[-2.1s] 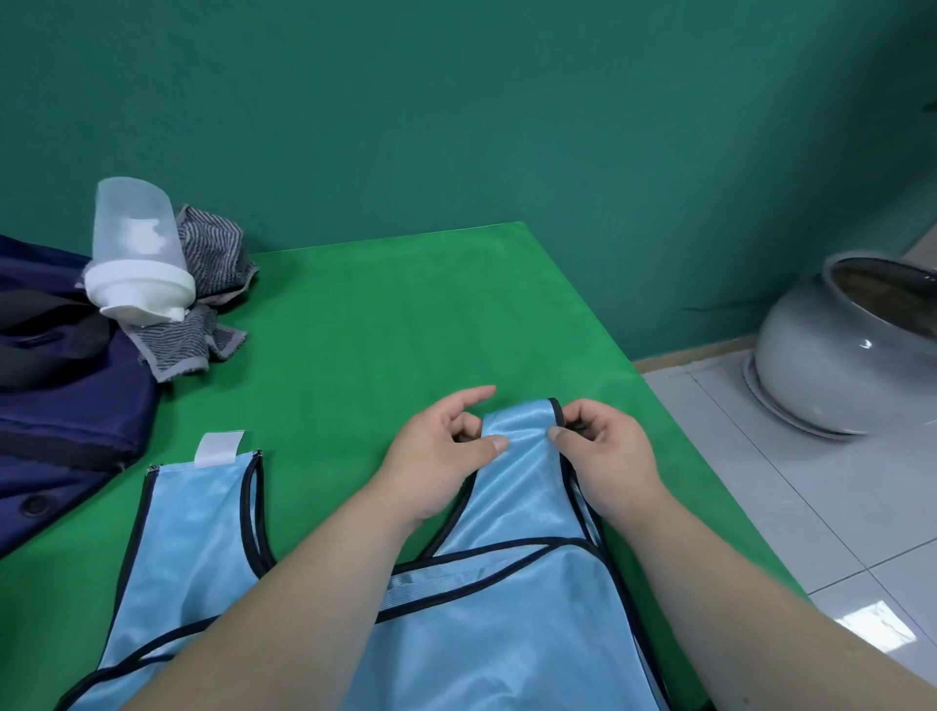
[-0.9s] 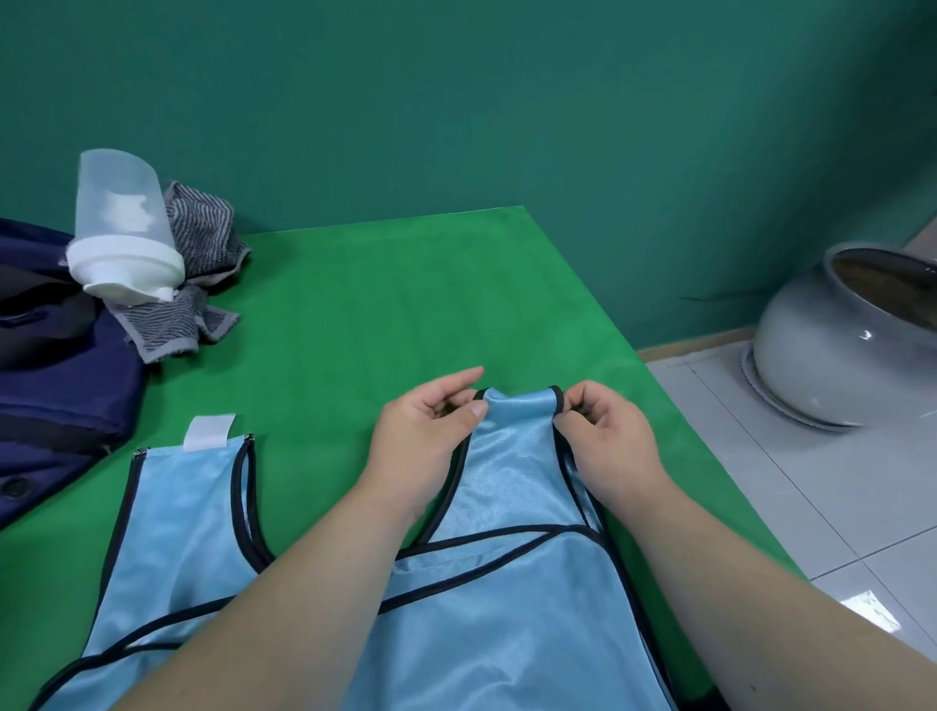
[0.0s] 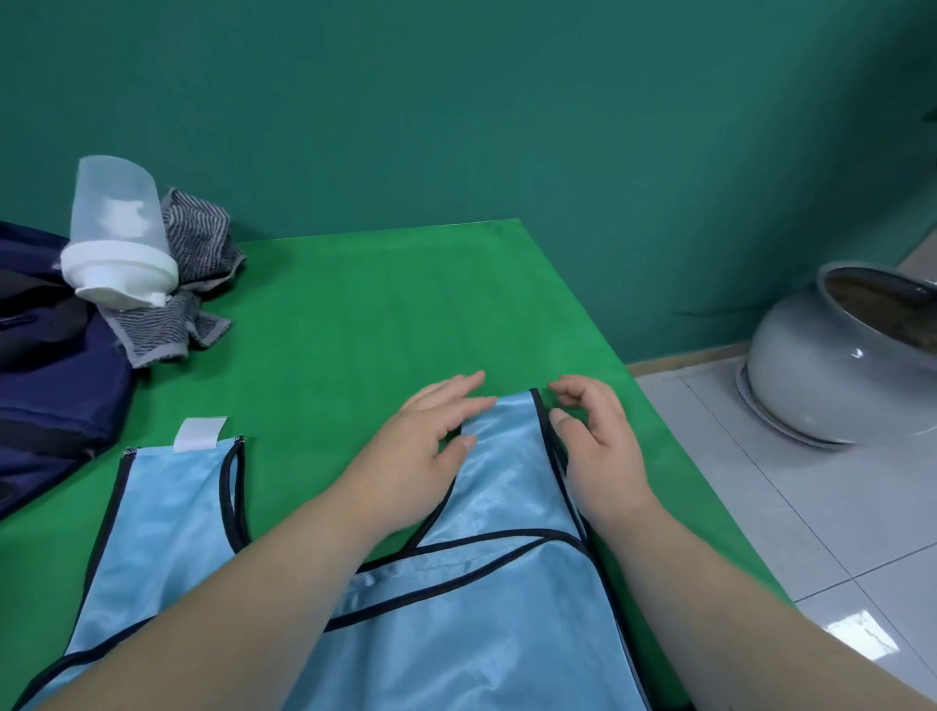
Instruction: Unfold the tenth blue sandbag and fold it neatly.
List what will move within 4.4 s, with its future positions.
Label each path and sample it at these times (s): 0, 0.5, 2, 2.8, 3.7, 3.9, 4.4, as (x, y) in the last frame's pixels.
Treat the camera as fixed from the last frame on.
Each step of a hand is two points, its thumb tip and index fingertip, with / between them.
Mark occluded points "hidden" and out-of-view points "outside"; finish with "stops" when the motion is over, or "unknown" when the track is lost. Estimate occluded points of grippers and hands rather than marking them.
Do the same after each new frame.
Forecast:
light blue vest with black trim: (417, 627) (415, 620) outside (357, 614) (360, 592) (360, 604) (349, 622)
left hand: (473, 430)/(498, 392) (486, 446)/(495, 397) (121, 652)/(138, 628) (117, 449)/(119, 471) (218, 564)/(234, 449) (207, 568)/(240, 453) outside
right hand: (555, 411)/(548, 390) (554, 434)/(522, 397) (531, 555)/(543, 551) (524, 408)/(524, 421) (435, 480)/(455, 401) (433, 478)/(455, 397) outside

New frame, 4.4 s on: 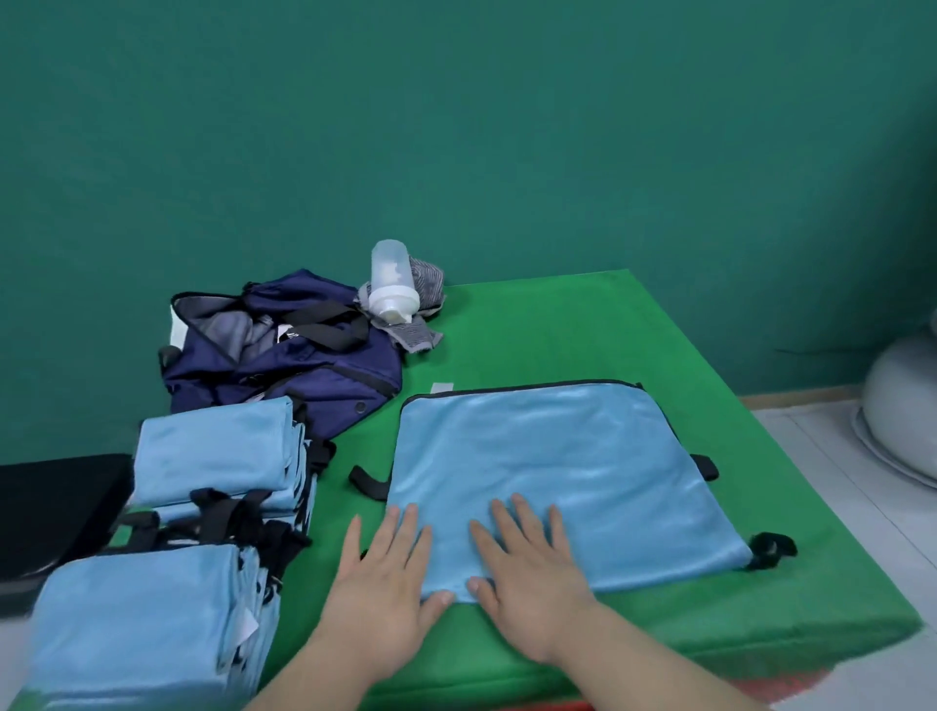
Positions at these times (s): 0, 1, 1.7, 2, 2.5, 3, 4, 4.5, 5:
light blue vest with black trim: (549, 476) (540, 495) (543, 509) (544, 507) (559, 538) (567, 632) (544, 534) (535, 530) (583, 512)
left hand: (443, 587)/(405, 575) (429, 626)/(402, 547) (416, 601)/(410, 575) (371, 612)/(390, 593) (361, 649)/(387, 618) (361, 676)/(388, 653) (485, 557)/(475, 530) (469, 531)/(453, 499) (434, 638)/(418, 599)
right hand: (478, 595)/(492, 560) (457, 602)/(459, 532) (700, 578)/(693, 544) (710, 569)/(700, 554) (757, 589)/(736, 581) (829, 621)/(811, 631) (607, 515)/(605, 492) (613, 516)/(607, 457) (485, 535)/(465, 491)

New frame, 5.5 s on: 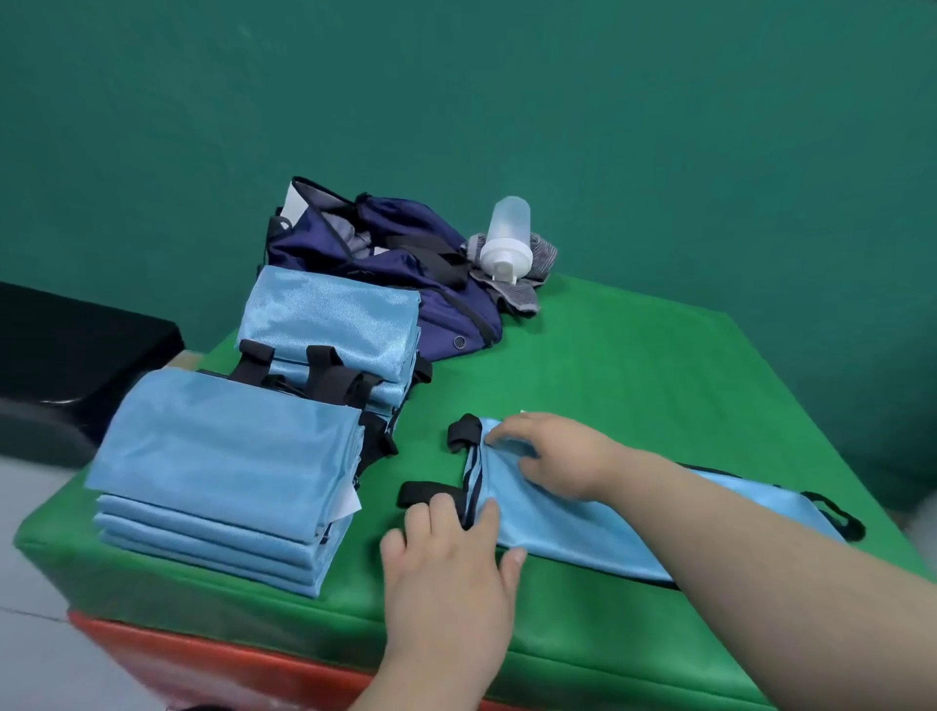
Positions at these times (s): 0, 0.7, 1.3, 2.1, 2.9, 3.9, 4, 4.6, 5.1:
light blue vest with black trim: (600, 520) (595, 512) (689, 452) (750, 201) (642, 523) (621, 516) (621, 515) (608, 512) (599, 508)
left hand: (516, 551)/(488, 517) (484, 558)/(488, 525) (593, 337)/(597, 321) (717, 80)/(819, 38) (609, 583)/(632, 564) (558, 561)/(611, 532) (556, 556)/(612, 528) (547, 479)/(560, 464) (508, 425)/(518, 415)
right hand: (531, 460)/(485, 438) (539, 429)/(509, 421) (685, 306)/(668, 292) (887, 175)/outside (729, 635)/(726, 631) (707, 621)/(701, 611) (709, 620)/(703, 605) (656, 524)/(649, 509) (527, 347)/(555, 364)

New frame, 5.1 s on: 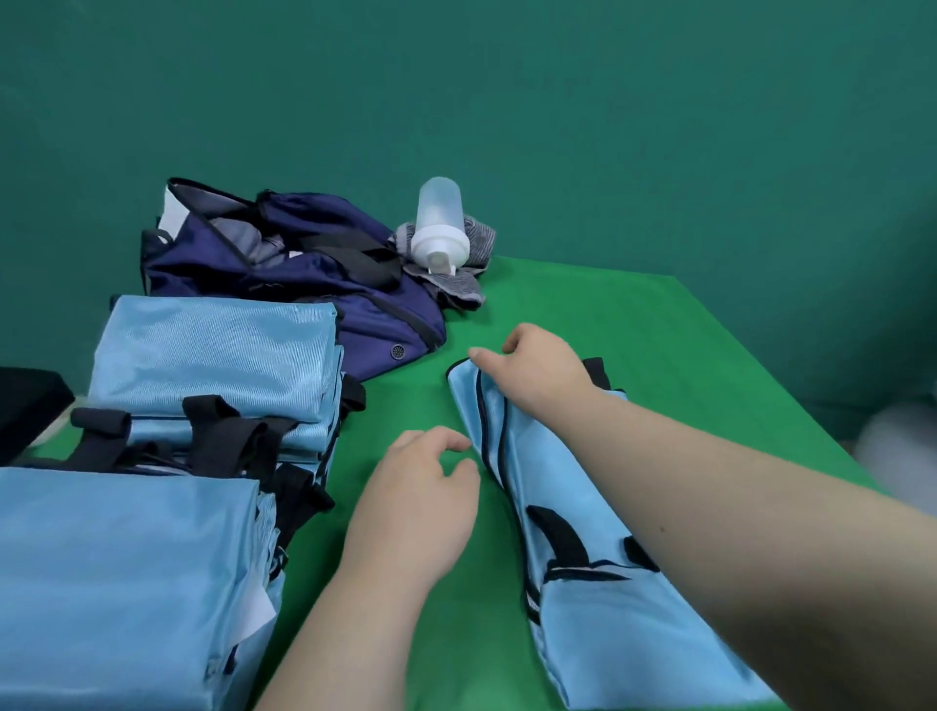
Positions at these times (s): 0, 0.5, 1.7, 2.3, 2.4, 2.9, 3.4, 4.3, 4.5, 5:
light blue vest with black trim: (578, 520) (595, 517) (605, 536) (618, 535) (627, 539) (629, 548) (640, 547) (594, 469) (595, 475) (618, 498)
left hand: (462, 450)/(472, 434) (489, 442)/(493, 430) (546, 475)/(563, 467) (577, 482)/(573, 466) (581, 485)/(572, 465) (607, 570)/(598, 522) (610, 566)/(632, 561) (550, 381)/(550, 364) (551, 392)/(553, 374) (592, 564)/(580, 525)
right hand: (473, 348)/(508, 363) (592, 372)/(582, 355) (629, 428)/(626, 400) (656, 433)/(661, 423) (673, 476)/(675, 477) (687, 581)/(678, 550) (704, 585)/(712, 566) (623, 395)/(622, 385) (619, 399)/(620, 391) (667, 575)/(652, 537)

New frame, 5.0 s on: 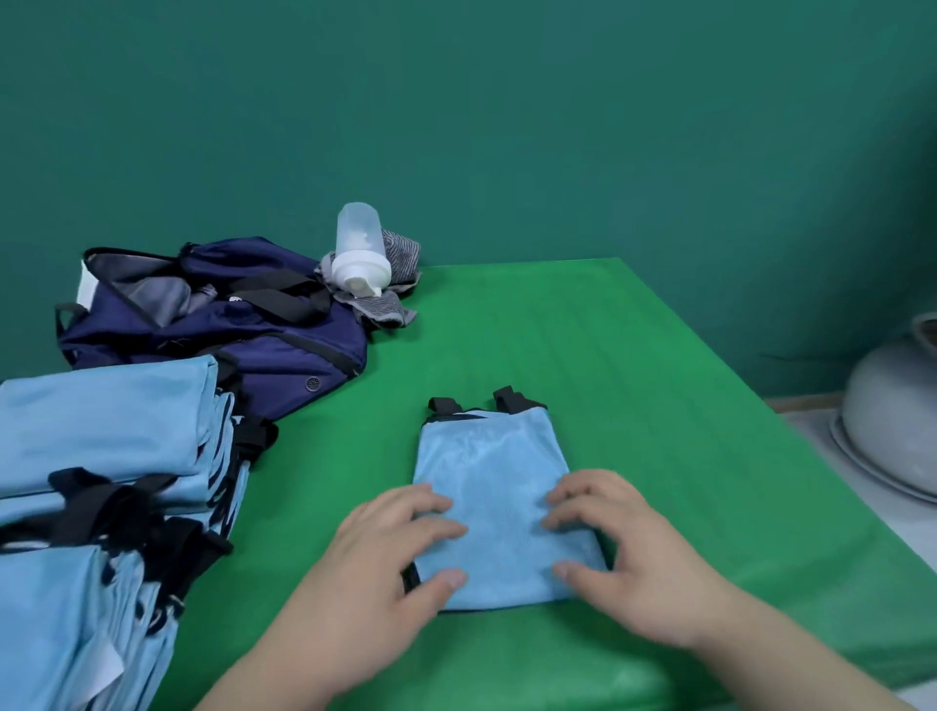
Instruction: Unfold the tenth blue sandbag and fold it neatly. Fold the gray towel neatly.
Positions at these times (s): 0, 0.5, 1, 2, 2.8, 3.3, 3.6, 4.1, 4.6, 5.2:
light blue vest with black trim: (498, 506) (497, 553) (486, 527) (485, 527) outside outside outside stops
clear shaker bottle with white lid: (360, 249) (360, 249) (360, 249) (360, 249) (360, 249) (360, 249) (360, 249) (360, 249) (365, 239) (480, 267)
left hand: (464, 578)/(467, 537) (450, 590)/(459, 559) (425, 488)/(407, 452) (436, 531)/(443, 496) outside outside outside (309, 308)/(314, 276) (395, 276)/(350, 250) (455, 293)/(448, 245)
right hand: (552, 576)/(541, 538) (581, 564)/(581, 578) (536, 457)/(545, 430) (533, 507)/(513, 484) (2, 597)/outside (70, 652)/outside (129, 533)/(70, 512) (380, 314)/(357, 293) (418, 286)/(401, 269) (505, 287)/(475, 223)

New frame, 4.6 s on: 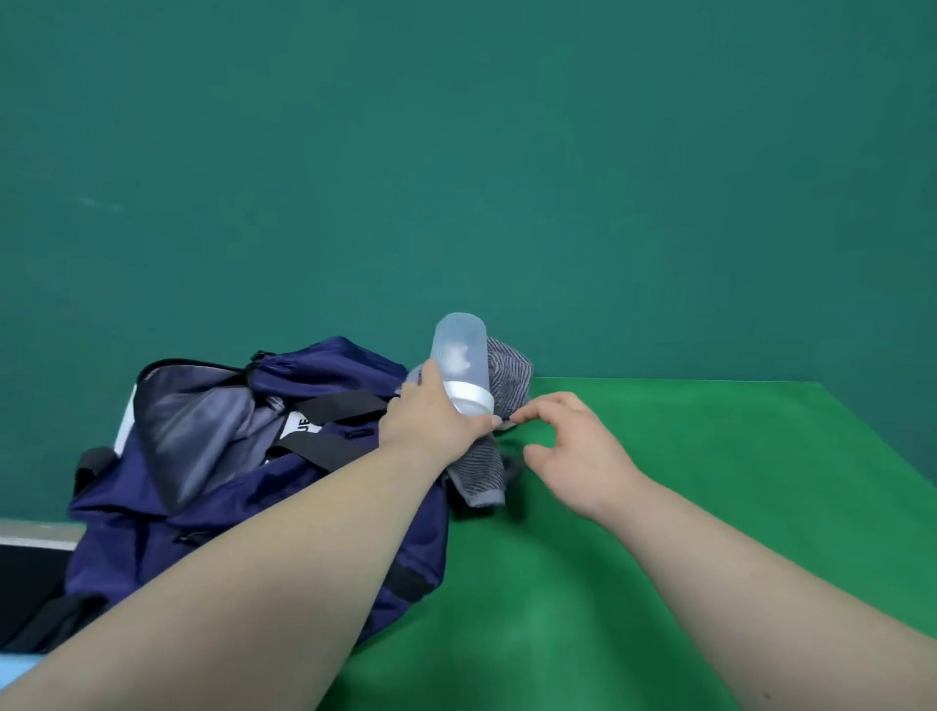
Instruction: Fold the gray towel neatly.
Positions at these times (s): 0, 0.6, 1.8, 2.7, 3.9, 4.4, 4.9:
clear shaker bottle with white lid: (461, 367) (650, 477) outside stops
gray striped towel: (495, 428) (495, 428) (598, 526) outside hidden hidden hidden
left hand: (496, 422)/(440, 377) (606, 534)/(588, 419) (583, 620)/(598, 594) outside unknown
right hand: (530, 450)/(507, 422) (689, 509)/(638, 391) outside/(882, 664) outside unknown

